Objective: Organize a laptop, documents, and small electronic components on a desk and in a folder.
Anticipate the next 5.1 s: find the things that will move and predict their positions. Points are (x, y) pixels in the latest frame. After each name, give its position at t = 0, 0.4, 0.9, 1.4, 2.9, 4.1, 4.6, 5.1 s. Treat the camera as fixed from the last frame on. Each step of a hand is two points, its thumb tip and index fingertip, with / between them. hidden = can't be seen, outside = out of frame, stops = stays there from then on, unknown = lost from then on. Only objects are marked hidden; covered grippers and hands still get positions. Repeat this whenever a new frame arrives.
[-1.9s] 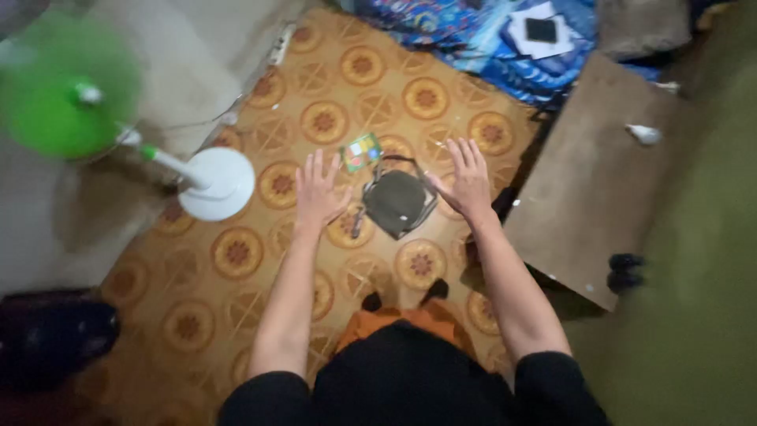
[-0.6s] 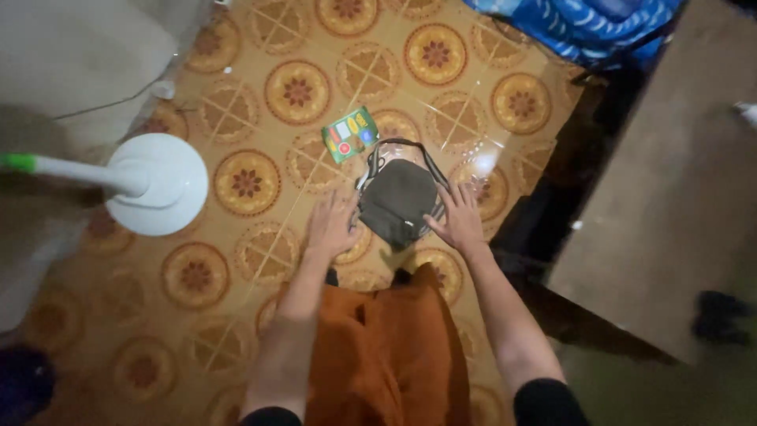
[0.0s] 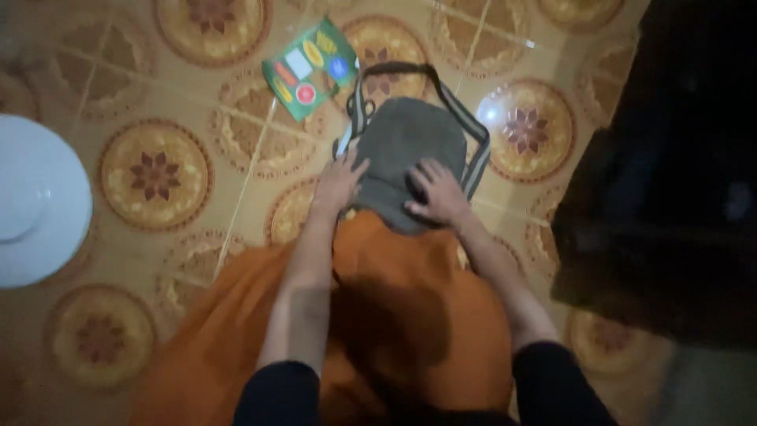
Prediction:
grey sling bag with striped strap: (403, 160) (410, 164) (413, 152) (442, 103) hidden hidden hidden hidden
left hand: (359, 189)/(368, 160) (372, 217)/(376, 172) (373, 192)/(377, 171) (404, 109)/(409, 65) unknown
right hand: (407, 206)/(411, 168) (403, 227)/(406, 178) (411, 209)/(412, 183) (496, 118)/(493, 86) unknown

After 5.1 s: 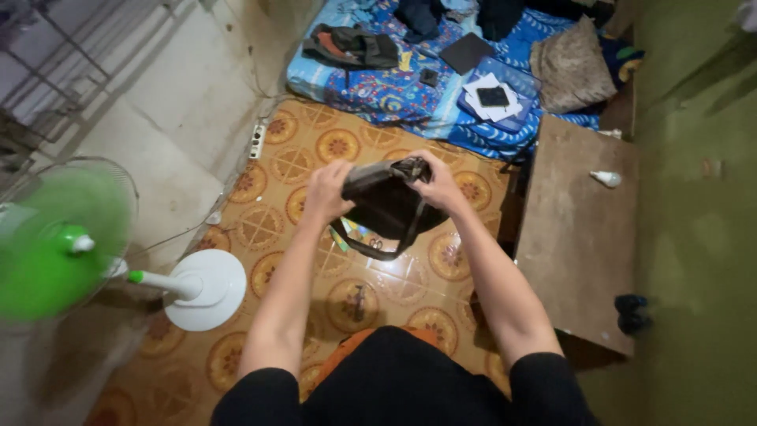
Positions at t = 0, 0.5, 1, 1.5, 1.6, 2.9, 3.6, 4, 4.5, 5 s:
grey sling bag with striped strap: (388, 199) (375, 202) (326, 187) (369, 194) (386, 193) (518, 329) (493, 302) (422, 242) (395, 207) (457, 169)
left hand: (354, 201)/(354, 165) (355, 193)/(352, 169) (309, 187)/(299, 169) (360, 182)/(347, 173) (378, 184)/(365, 176) (504, 294)/(520, 290) (483, 266)/(499, 253) (400, 211)/(412, 198) (373, 185)/(386, 171) (436, 151)/(447, 133)
right hand: (407, 180)/(406, 159) (403, 167)/(403, 142) (421, 156)/(419, 147) (401, 179)/(407, 176) (394, 196)/(405, 179) (559, 363)/(572, 333) (543, 318)/(554, 299) (468, 247)/(474, 228) (434, 213)/(441, 194) (493, 172)/(500, 156)

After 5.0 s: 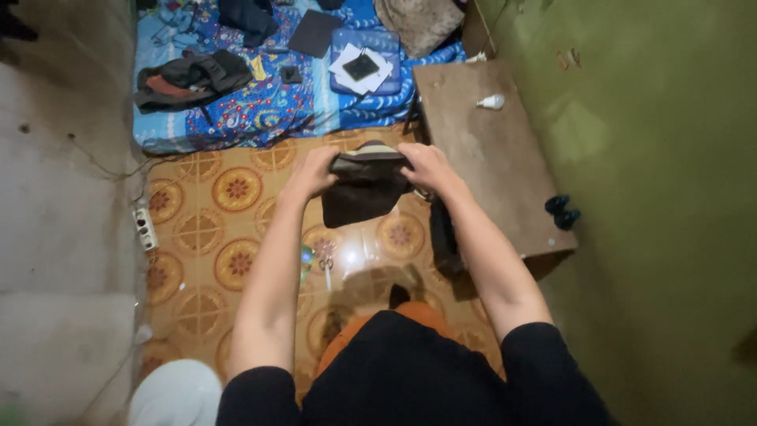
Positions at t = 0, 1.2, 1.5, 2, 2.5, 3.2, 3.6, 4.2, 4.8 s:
grey sling bag with striped strap: (365, 185) (271, 51) (240, 27) outside outside outside outside outside outside
left hand: (336, 176)/(337, 154) (250, 53)/(242, 32) (220, 27)/(211, 9) outside outside outside outside outside outside
right hand: (400, 170)/(399, 153) (295, 28)/(287, 13) (260, 5)/outside outside outside outside outside outside outside

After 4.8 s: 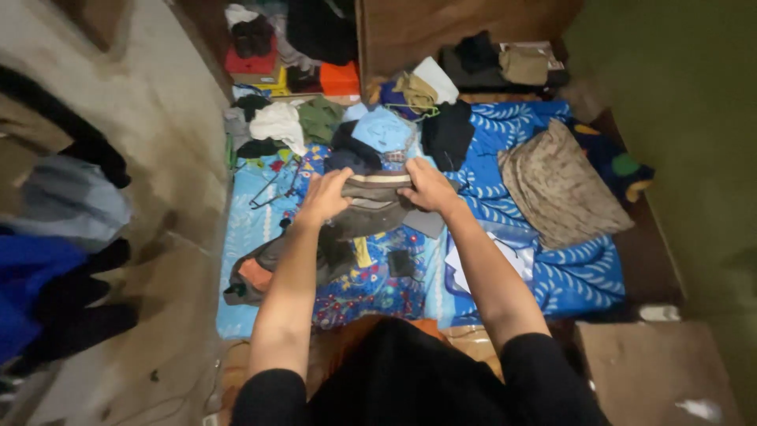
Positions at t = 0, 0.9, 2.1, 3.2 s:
grey sling bag with striped strap: (374, 207) (427, 190) (474, 51) outside
left hand: (352, 201)/(351, 175) (414, 119)/(415, 102) outside outside
right hand: (400, 194)/(405, 171) (544, 136)/(545, 116) outside outside

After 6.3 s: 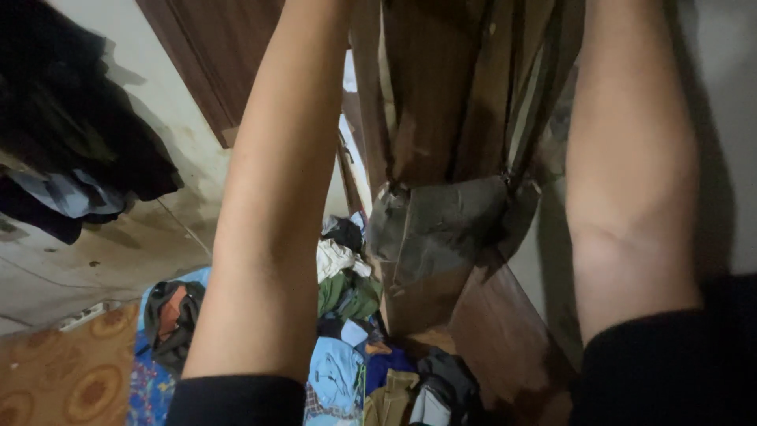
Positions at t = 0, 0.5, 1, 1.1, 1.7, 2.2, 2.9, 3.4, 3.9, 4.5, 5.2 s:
grey sling bag with striped strap: (440, 227) (466, 229) (475, 230) (475, 230) (475, 230) hidden hidden hidden hidden hidden hidden

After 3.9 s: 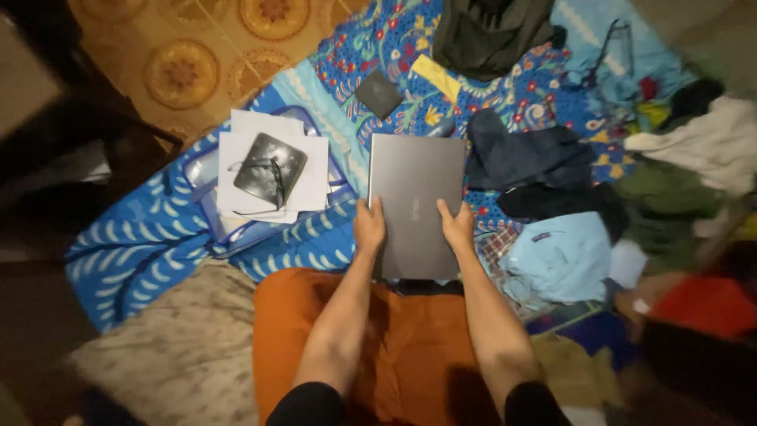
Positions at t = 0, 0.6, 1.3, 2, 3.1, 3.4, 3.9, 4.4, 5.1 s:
silver ASUS laptop: (415, 206) (357, 177) (271, 87) outside outside outside outside outside outside
left hand: (378, 200)/(368, 204) (147, 86)/(163, 116) outside outside outside outside outside outside outside
right hand: (439, 201)/(453, 198) (386, 113)/(407, 102) outside outside outside outside outside outside outside

